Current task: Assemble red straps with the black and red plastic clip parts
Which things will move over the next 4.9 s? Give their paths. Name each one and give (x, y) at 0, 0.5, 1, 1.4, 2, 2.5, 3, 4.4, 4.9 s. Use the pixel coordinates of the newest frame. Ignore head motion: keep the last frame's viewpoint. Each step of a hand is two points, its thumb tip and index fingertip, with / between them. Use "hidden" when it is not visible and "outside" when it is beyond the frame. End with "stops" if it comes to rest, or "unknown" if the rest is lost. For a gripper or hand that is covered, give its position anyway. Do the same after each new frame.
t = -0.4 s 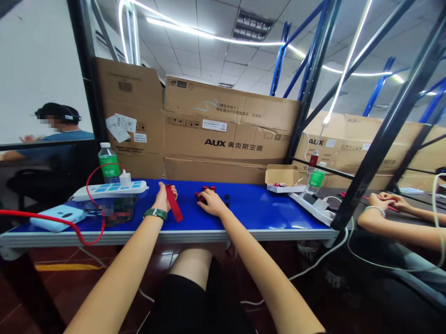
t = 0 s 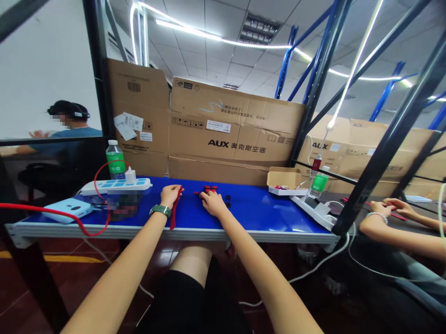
red strap: (175, 205) (158, 203) stops
red strap: hidden (201, 194) (206, 193) (205, 194) (203, 194) (205, 192) (204, 193) (192, 182) (191, 193)
left hand: (182, 185)/(181, 187) (193, 184)/(195, 185) (204, 198)/(208, 192) (204, 200)/(205, 195) (203, 198)/(204, 194) (201, 197)/(201, 192) (200, 194)/(204, 189) (172, 179)/(175, 176) (195, 184)/(198, 179)
right hand: (203, 200)/(201, 196) (213, 195)/(208, 190) (215, 195)/(208, 190) (209, 194)/(209, 195) (207, 195)/(207, 196) (217, 193)/(209, 192) (204, 198)/(205, 190) (221, 195)/(219, 189) (227, 194)/(228, 190)

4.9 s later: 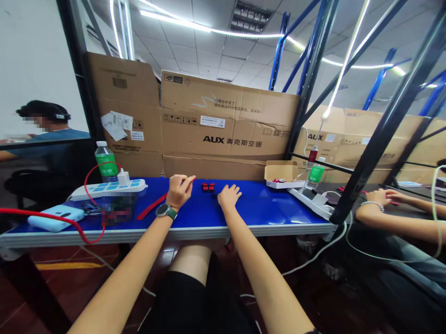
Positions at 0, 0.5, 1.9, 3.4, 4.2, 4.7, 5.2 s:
red strap: (188, 192) (199, 202) hidden (162, 208) stops
left hand: (192, 183)/(195, 177) (194, 199)/(200, 199) (189, 195)/(190, 196) (201, 196)/(204, 190) stops
right hand: (225, 191)/(226, 187) (215, 191)/(212, 186) (204, 196)/(202, 196) (215, 191)/(207, 189) (209, 189)/(207, 190) (210, 187)/(207, 191) (219, 184)/(215, 184)

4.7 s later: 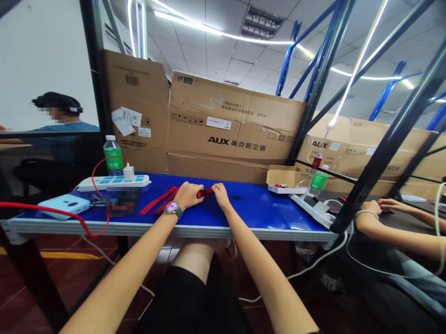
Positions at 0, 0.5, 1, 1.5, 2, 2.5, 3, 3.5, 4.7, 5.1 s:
red strap: (205, 192) (212, 186) (202, 197) (209, 191) (208, 184) (189, 180) (182, 207) hidden hidden hidden
red strap: (216, 186) (216, 186) (216, 186) (216, 186) (216, 186) (216, 186) (217, 187) (208, 186) (205, 187) (209, 186)
left hand: (203, 196)/(203, 192) (203, 196)/(204, 191) (197, 194)/(204, 188) (202, 194)/(205, 195) (194, 183)/(200, 182) (181, 174)/(178, 167) (190, 194)/(191, 193) (202, 193)/(206, 180) (206, 192)/(207, 185) (205, 190)/(206, 183)
right hand: (213, 187)/(210, 190) (222, 185)/(217, 184) (201, 200)/(202, 191) (210, 193)/(210, 191) (226, 194)/(223, 190) (220, 191)/(219, 186) (211, 193)/(212, 190) (215, 187)/(212, 182) (214, 185)/(212, 187) (225, 182)/(223, 184)

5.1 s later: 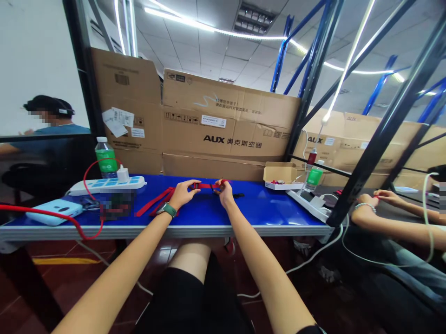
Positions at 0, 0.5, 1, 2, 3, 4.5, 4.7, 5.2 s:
red strap: (205, 186) (195, 189) (197, 187) (188, 205) (183, 208) (181, 190) (184, 189) (192, 187)
left hand: (201, 190)/(202, 183) (196, 188)/(198, 184) (195, 183)/(195, 185) (184, 187)/(185, 189) (190, 188)/(183, 185) (203, 197)/(205, 192) (195, 191)/(198, 185) (193, 196)/(193, 194)
right hand: (221, 181)/(219, 183) (195, 193)/(199, 188) (199, 192)/(203, 189) (193, 200)/(192, 199) (190, 206)/(186, 202) (201, 199)/(200, 193) (203, 197)/(202, 193) (218, 195)/(217, 193)

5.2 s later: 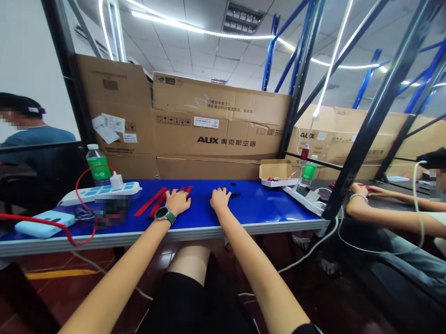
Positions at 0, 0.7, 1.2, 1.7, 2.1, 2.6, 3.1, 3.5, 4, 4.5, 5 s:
red strap: (188, 190) (193, 202) (208, 197) (213, 199) (215, 198) (215, 196) (217, 198) (218, 200) (218, 199) (218, 199) (196, 193)
black plastic clip: hidden (195, 191) (180, 187) (180, 187) (183, 190) (187, 186) (187, 185) (190, 189) (192, 189) stops
left hand: (190, 198)/(190, 197) (196, 193)/(197, 191) (179, 187)/(183, 184) (181, 188)/(183, 184) (183, 187)/(186, 183) (189, 187)/(192, 184) (189, 187)/(191, 185) (191, 190)/(193, 187) stops
right hand: (215, 196)/(214, 194) (201, 189)/(199, 185) (188, 209)/(188, 206) (188, 206)/(185, 206) (197, 191)/(193, 192) (199, 192)/(195, 190) unknown

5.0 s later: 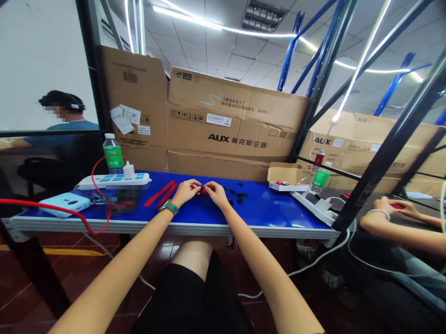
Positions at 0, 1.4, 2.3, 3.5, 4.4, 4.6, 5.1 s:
red strap: (204, 189) (205, 189) (202, 196) (207, 198) (207, 199) (209, 198) (189, 188)
black plastic clip: hidden hidden hidden hidden (241, 186) (226, 179) (218, 182)
left hand: (202, 188)/(201, 186) (199, 186)/(199, 186) (192, 190)/(195, 186) (205, 200)/(211, 197) (206, 199)/(209, 199) (208, 200)/(215, 197) (208, 200)/(211, 198)
right hand: (206, 187)/(205, 187) (200, 192)/(202, 186) (209, 189)/(210, 188) (234, 191)/(233, 189) (236, 193)/(236, 187) (229, 183)/(227, 174) (220, 184)/(217, 181)

